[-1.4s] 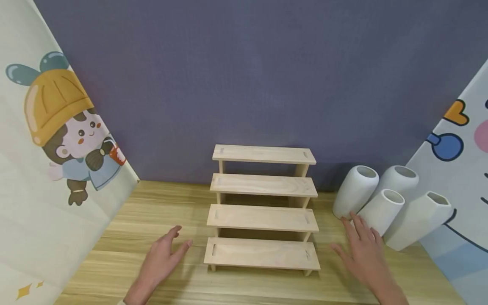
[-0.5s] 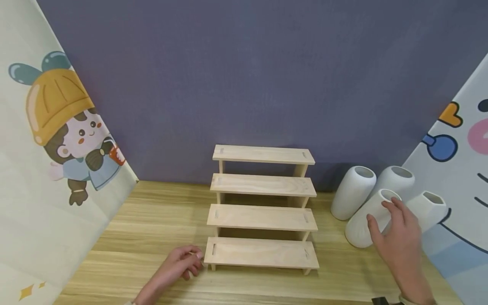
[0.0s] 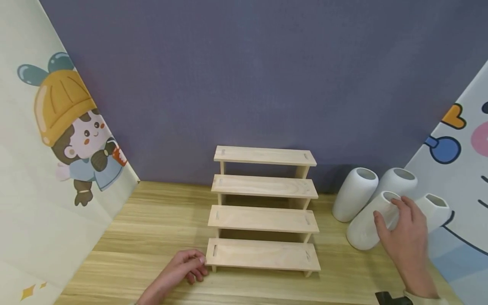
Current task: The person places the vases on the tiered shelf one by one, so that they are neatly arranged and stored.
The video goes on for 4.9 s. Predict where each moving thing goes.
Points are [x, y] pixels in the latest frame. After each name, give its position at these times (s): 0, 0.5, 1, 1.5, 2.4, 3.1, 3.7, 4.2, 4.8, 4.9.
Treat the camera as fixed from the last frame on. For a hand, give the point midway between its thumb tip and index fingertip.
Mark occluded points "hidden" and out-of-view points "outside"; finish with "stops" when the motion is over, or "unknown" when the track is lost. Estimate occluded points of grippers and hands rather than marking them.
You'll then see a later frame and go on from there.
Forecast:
white tapered vase with round mouth: [371, 221] [371, 221] [373, 221] [372, 220] [374, 221] [381, 219] [382, 216] [378, 213] [358, 209] [354, 210]
right hand: [391, 207] [396, 204] [401, 202] [395, 203] [396, 203] [403, 198] [405, 193] [403, 189] [380, 184] [376, 184]

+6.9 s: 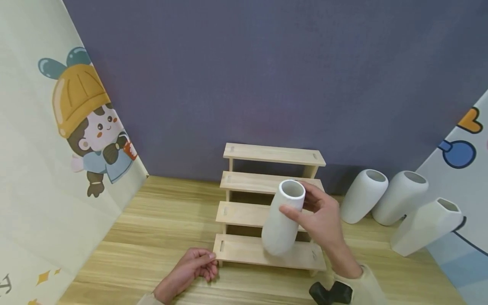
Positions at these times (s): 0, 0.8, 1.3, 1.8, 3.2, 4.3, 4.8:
white tapered vase with round mouth: [283, 219] [259, 224] [247, 226] [241, 225] stops
right hand: [290, 196] [262, 203] [247, 206] [240, 206] [244, 207] [299, 203] [324, 205]

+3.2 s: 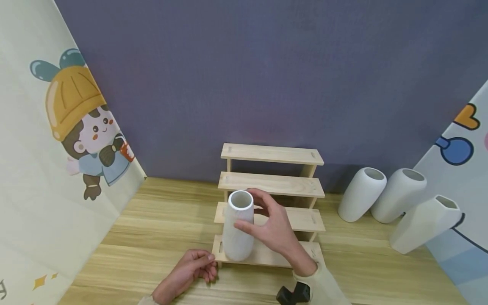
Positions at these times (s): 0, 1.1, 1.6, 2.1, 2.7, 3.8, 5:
right hand: [242, 207] [297, 203] [323, 204] [345, 205] [375, 211] [433, 227] [452, 222]

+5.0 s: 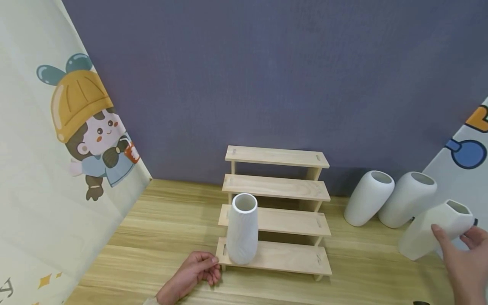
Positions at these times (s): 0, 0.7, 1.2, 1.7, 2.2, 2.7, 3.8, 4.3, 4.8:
white faceted vase with pentagonal mouth: [435, 230] [435, 230] [435, 230] [436, 230] [435, 230] [434, 231] [434, 234] [429, 235] [424, 235]
right hand: [464, 228] [461, 222] [457, 218] [455, 215] [458, 218] [459, 220] [456, 221] [450, 220] [443, 220]

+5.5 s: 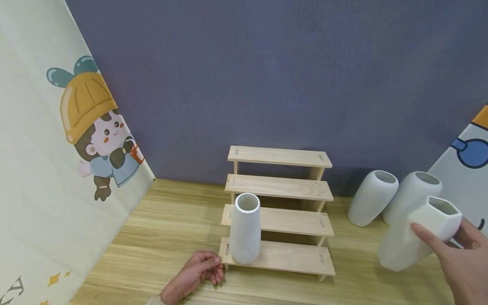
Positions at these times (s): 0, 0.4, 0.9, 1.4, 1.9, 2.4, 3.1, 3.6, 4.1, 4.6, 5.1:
white faceted vase with pentagonal mouth: [419, 234] [413, 232] [401, 229] [391, 227] [379, 223] [365, 218] [345, 213] [334, 210] [320, 207] [309, 205] [299, 201]
right hand: [437, 220] [431, 220] [417, 218] [406, 213] [394, 209] [378, 203] [356, 199] [344, 196] [330, 190] [316, 188] [304, 184]

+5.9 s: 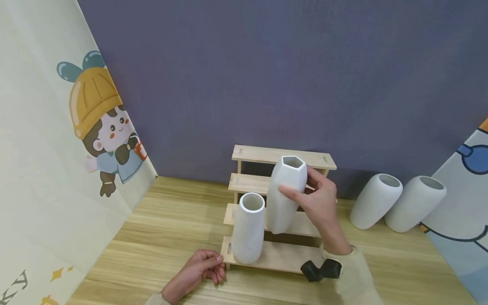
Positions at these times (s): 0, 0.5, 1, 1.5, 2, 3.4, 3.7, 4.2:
white faceted vase with pentagonal mouth: [286, 195] [279, 192] [273, 190] stops
right hand: [291, 177] [284, 174] [279, 172] [275, 170] [276, 173] [308, 174] [319, 177] [340, 182]

